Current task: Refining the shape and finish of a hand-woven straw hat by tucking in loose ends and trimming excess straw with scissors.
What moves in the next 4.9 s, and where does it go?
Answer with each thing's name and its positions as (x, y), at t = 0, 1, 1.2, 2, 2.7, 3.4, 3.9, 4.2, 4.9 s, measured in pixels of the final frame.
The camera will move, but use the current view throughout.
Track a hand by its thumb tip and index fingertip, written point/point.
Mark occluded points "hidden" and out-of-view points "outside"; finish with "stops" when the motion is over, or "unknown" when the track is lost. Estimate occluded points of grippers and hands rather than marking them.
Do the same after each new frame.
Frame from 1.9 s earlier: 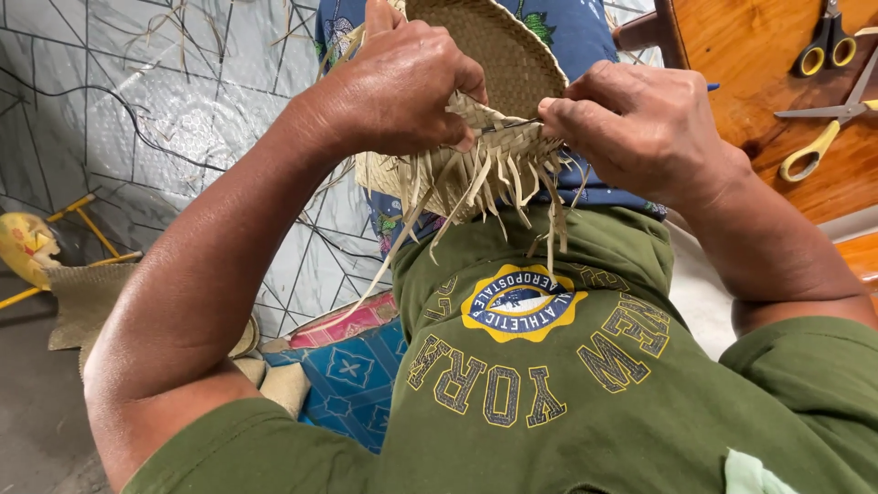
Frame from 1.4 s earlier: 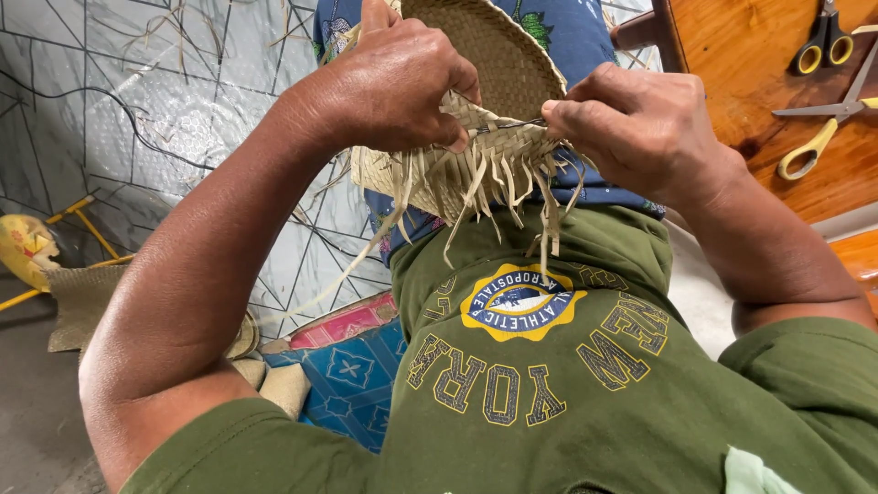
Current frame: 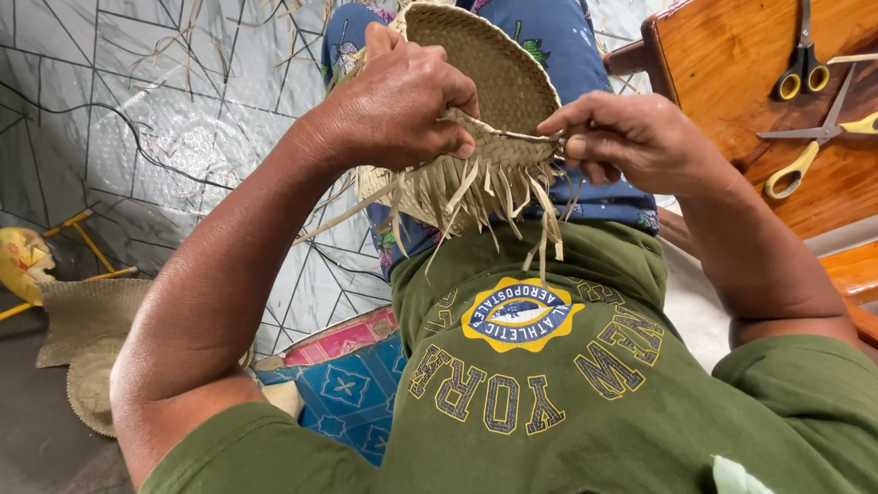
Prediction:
unfinished woven straw hat: (464, 121) (446, 99) (446, 96) (450, 93) (446, 74) (437, 77) (437, 71) (434, 71) (432, 53)
pen-like weaving tool with blue cap: (583, 136) (557, 78) (550, 60) (559, 45) (538, 84) (520, 60) (520, 74) (548, 58) (497, 159)
left hand: (470, 151)/(461, 126) (438, 120)/(449, 105) (427, 114)/(437, 107) (398, 83)/(409, 93) (423, 123)/(431, 113) (438, 130)/(441, 127) (442, 114)/(439, 115) (442, 126)/(415, 77) (401, 71)/(384, 70)
right hand: (574, 151)/(552, 130) (529, 92)/(524, 69) (505, 80)/(516, 75) (502, 69)/(484, 53) (481, 74)/(482, 83) (474, 78)/(481, 73) (468, 86)/(475, 78) (501, 63)/(506, 49) (448, 156)/(461, 143)

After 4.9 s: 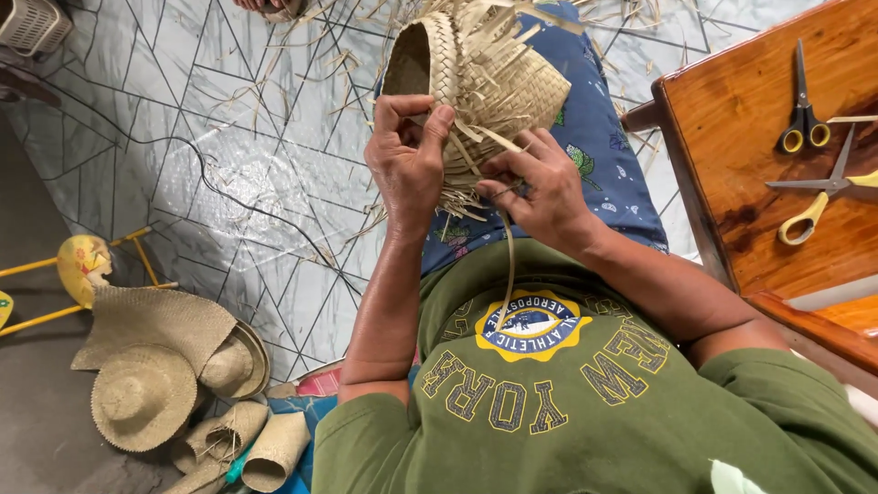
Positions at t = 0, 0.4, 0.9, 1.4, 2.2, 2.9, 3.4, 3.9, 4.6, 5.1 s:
unfinished woven straw hat: (471, 96) (475, 109) (468, 107) (463, 104) (473, 104) (476, 95) (474, 98) (477, 99) (488, 130) (480, 117)
pen-like weaving tool with blue cap: (519, 187) (508, 194) (506, 190) (504, 195) (532, 183) (584, 141) (556, 163) (548, 154) (565, 98) (557, 136)
left hand: (444, 108)/(430, 106) (446, 109)/(423, 97) (447, 134)/(431, 102) (449, 148)/(450, 152) (451, 131)/(431, 96) (469, 120)/(467, 115) (460, 112)/(464, 100) (456, 114)/(461, 102) (475, 151)/(478, 133) (475, 133)/(465, 123)
right hand: (476, 181)/(488, 171) (470, 180)/(490, 180) (468, 177)/(485, 182) (465, 186)/(483, 187) (486, 186)/(488, 185) (535, 154)/(528, 144) (500, 171)/(497, 172) (499, 143)/(488, 128) (508, 124)/(507, 102) (498, 116)/(519, 116)

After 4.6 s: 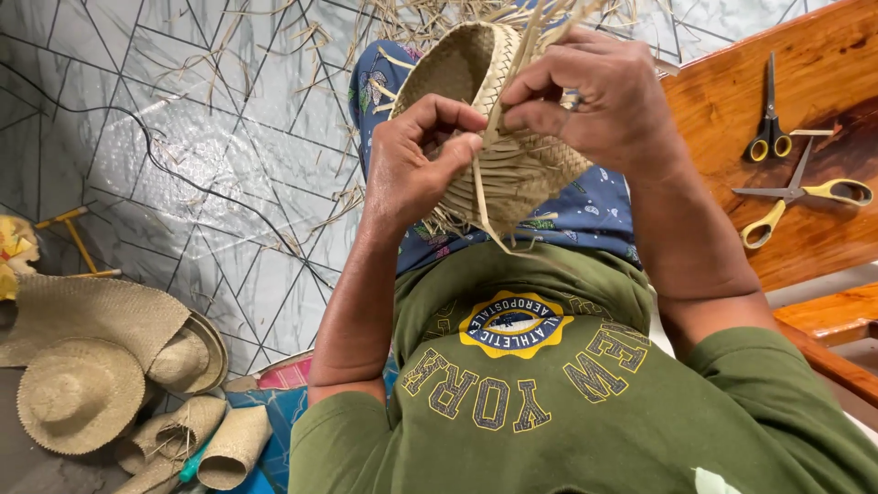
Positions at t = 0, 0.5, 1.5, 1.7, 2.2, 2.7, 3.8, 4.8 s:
unfinished woven straw hat: (490, 126) (482, 112) (487, 119) (488, 120) (487, 118) (487, 115) (478, 104) (475, 104)
pen-like weaving tool with blue cap: (572, 99) (562, 138) (601, 141) (598, 139) (595, 141) (568, 132) (561, 121) (556, 130)
left hand: (474, 148)/(479, 128) (473, 128)/(465, 117) (471, 133)/(462, 84) (472, 131)/(463, 80) (477, 137)/(470, 82) (478, 133)/(471, 78) (462, 143)/(472, 144) (460, 191)/(454, 173)
right hand: (510, 121)/(512, 99) (501, 113)/(525, 114) (526, 146)/(550, 153) (524, 140)/(550, 149) (519, 142)/(544, 148) (503, 144)/(532, 136) (508, 128)/(541, 124) (508, 138)/(530, 123)

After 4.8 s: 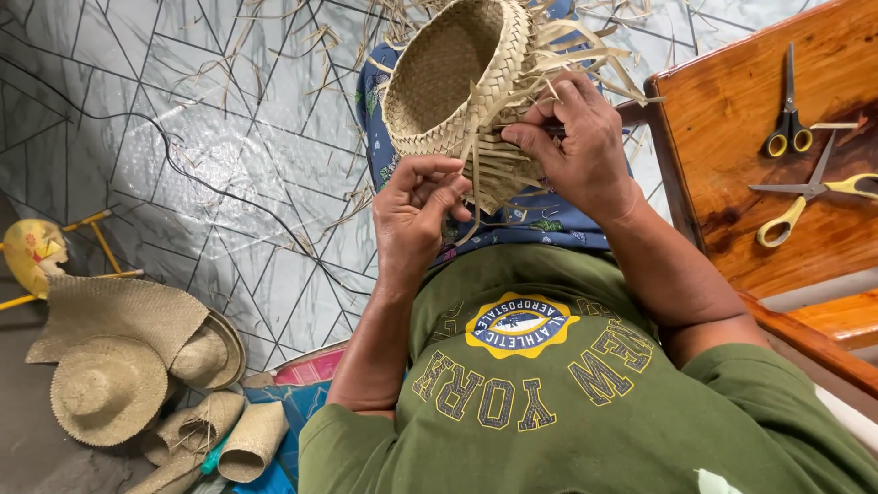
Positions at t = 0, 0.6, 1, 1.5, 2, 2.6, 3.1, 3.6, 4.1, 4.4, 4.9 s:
pen-like weaving tool with blue cap: (557, 123) (553, 128) (554, 130) (558, 130) (565, 125) (572, 128) (577, 127) (591, 117) (584, 107) (582, 104) (575, 106)
left hand: (460, 187)/(453, 169) (451, 185)/(447, 183) (448, 165)/(446, 167) (463, 153)/(456, 164) (465, 154)/(451, 162) (466, 146)/(445, 92) (465, 144)/(466, 130) (470, 108)/(470, 135) (471, 141)/(471, 139) (468, 136)/(472, 133) (484, 144)/(486, 140)
right hand: (508, 132)/(530, 117) (504, 128)/(528, 117) (505, 129)/(531, 99) (504, 129)/(531, 102) (513, 127)/(533, 104) (507, 127)/(540, 126) (501, 123)/(528, 130) (506, 122)/(536, 137) (511, 113)/(546, 107) (510, 114)/(550, 105) (513, 125)/(555, 106)

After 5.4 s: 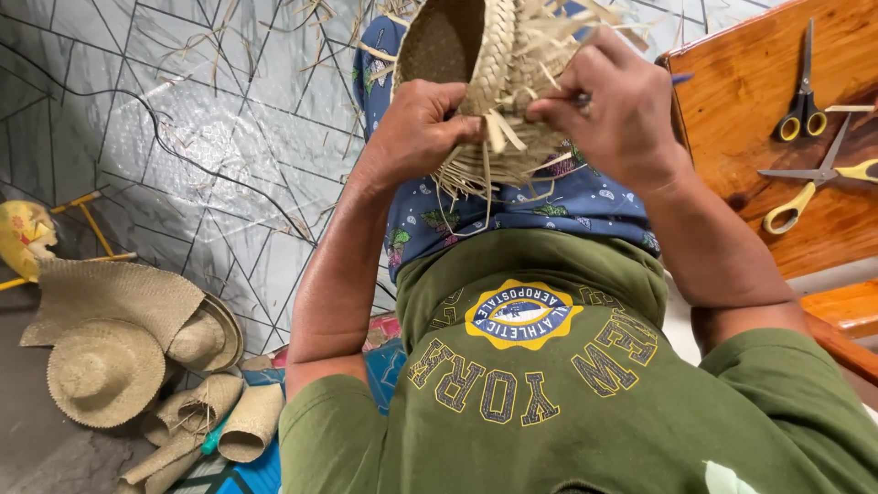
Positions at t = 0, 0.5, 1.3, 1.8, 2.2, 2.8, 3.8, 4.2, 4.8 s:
unfinished woven straw hat: (490, 80) (494, 76) (498, 80) (498, 78) (501, 102) (491, 93) stops
pen-like weaving tool with blue cap: (590, 96) (619, 81) (665, 73) (666, 74) (666, 85) (629, 99) (649, 101) (656, 94) (643, 96)
left hand: (485, 131)/(493, 118) (481, 118)/(487, 106) (471, 119)/(478, 102) (465, 108)/(468, 117) (472, 95)/(468, 142) (490, 171)/(470, 114) (498, 145)/(460, 133) (487, 136)/(461, 133) (452, 130)/(435, 92)
right hand: (521, 108)/(570, 96) (532, 85)/(578, 91) (630, 64)/(655, 69) (632, 66)/(642, 69) (646, 92)/(644, 81) (572, 96)/(582, 83) (634, 59)/(636, 73) (649, 45)/(653, 54) (644, 45)/(643, 45)

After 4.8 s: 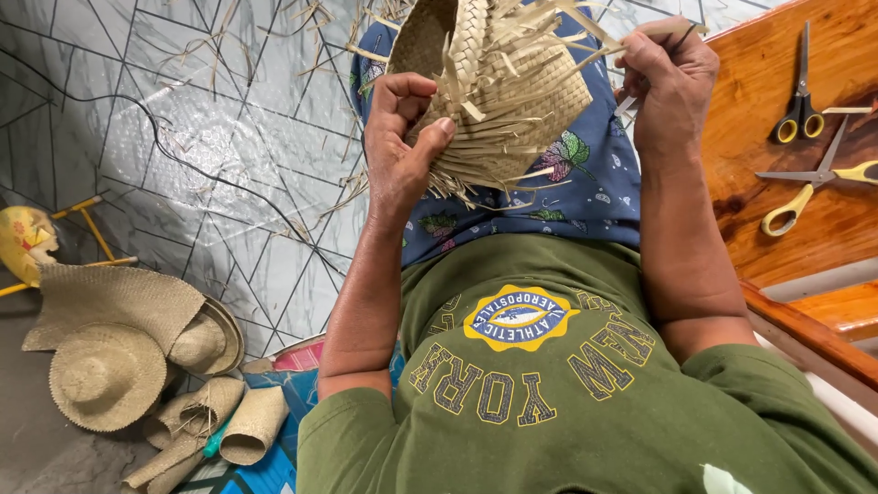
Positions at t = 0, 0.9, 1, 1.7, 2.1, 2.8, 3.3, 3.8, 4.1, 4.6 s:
unfinished woven straw hat: (486, 85) (477, 82) (476, 80) (470, 76) (467, 75) (469, 72) (468, 72) (472, 70) (475, 93) (479, 96)
pen-like weaving tool with blue cap: (635, 93) (550, 106) (547, 102) (544, 87) (542, 85) (540, 80) (541, 84) (545, 79) (678, 46) (655, 137)
left hand: (444, 129)/(427, 91) (468, 121)/(447, 80) (467, 119)/(446, 79) (461, 121)/(452, 101) (469, 107)/(460, 108) (447, 81)/(456, 99) (447, 81)/(457, 94) (457, 84)/(447, 107) (422, 103)/(419, 129) (461, 141)/(444, 142)
right hand: (636, 43)/(635, 42) (509, 95)/(519, 95) (505, 88)/(508, 88) (503, 76)/(508, 79) (502, 72)/(510, 71) (500, 68)/(510, 73) (507, 69)/(512, 75) (499, 65)/(511, 69) (592, 62)/(622, 9) (599, 123)/(617, 101)

